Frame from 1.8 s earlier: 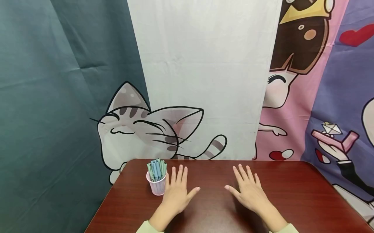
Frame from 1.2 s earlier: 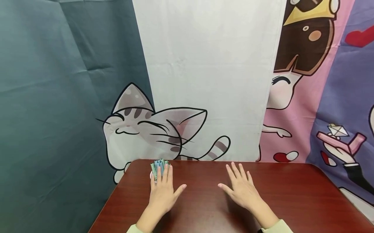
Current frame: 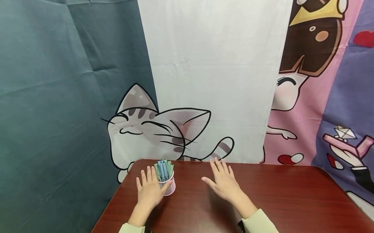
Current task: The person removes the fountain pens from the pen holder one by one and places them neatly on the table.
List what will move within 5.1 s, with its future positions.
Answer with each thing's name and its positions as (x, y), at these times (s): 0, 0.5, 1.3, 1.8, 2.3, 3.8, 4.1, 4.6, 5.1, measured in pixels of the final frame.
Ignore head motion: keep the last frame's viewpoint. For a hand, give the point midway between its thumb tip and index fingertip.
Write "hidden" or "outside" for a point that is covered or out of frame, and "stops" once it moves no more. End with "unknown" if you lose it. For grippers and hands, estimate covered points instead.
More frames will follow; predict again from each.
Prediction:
pink mesh pen holder: (168, 186) (168, 186) (168, 185) (171, 186) (176, 187) (191, 191) (194, 191) (199, 191) (204, 192)
left hand: (160, 175) (160, 174) (162, 175) (167, 176) (173, 177) (188, 180) (191, 180) (196, 181) (201, 181)
right hand: (206, 170) (198, 168) (188, 166) (186, 167) (186, 169) (198, 174) (201, 174) (206, 174) (211, 174)

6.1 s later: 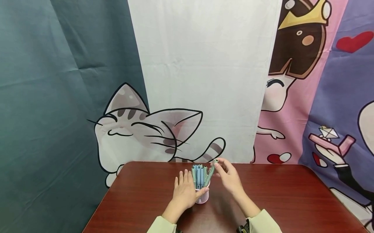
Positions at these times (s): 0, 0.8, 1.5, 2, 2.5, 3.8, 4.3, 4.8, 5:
green fountain pen: (210, 174) (220, 170) (232, 173) (239, 175) (238, 182) (221, 194) (219, 196) stops
right hand: (214, 163) (223, 156) (233, 156) (239, 158) (236, 164) (219, 180) (217, 182) stops

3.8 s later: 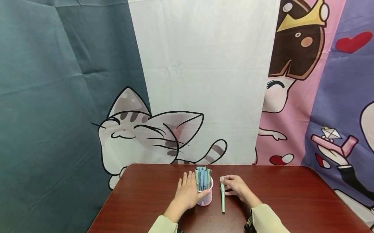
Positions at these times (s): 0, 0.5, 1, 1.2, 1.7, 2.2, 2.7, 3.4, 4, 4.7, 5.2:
right hand: (221, 182) (219, 184) (218, 185) (217, 185) (218, 185) (221, 181) (220, 172) (213, 171) (208, 174) (205, 174) (205, 174)

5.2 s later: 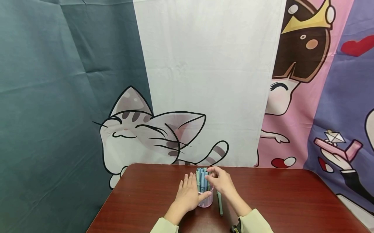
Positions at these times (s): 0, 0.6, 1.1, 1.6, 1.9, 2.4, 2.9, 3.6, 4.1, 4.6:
blue fountain pen: hidden (206, 184) (206, 185) (207, 184) (207, 185) (206, 184) (207, 182) (214, 173) (220, 175) (225, 180)
right hand: (206, 175) (206, 177) (206, 179) (207, 179) (208, 179) (206, 180) (208, 173) (216, 159) (222, 159) (226, 164)

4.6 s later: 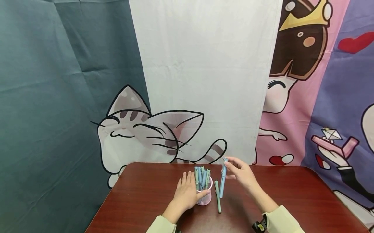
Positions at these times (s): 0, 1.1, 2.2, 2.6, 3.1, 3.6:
blue fountain pen: (223, 179) (232, 188) (231, 195) stops
right hand: (224, 162) (231, 171) (229, 180) (228, 180) (228, 181) (228, 183)

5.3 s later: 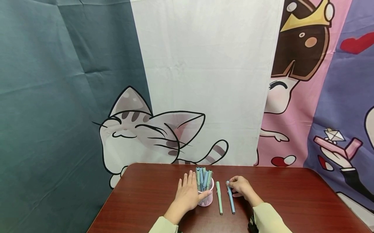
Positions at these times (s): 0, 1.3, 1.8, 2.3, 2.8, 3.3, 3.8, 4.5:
right hand: (229, 185) (221, 175) (216, 174) (212, 173) stops

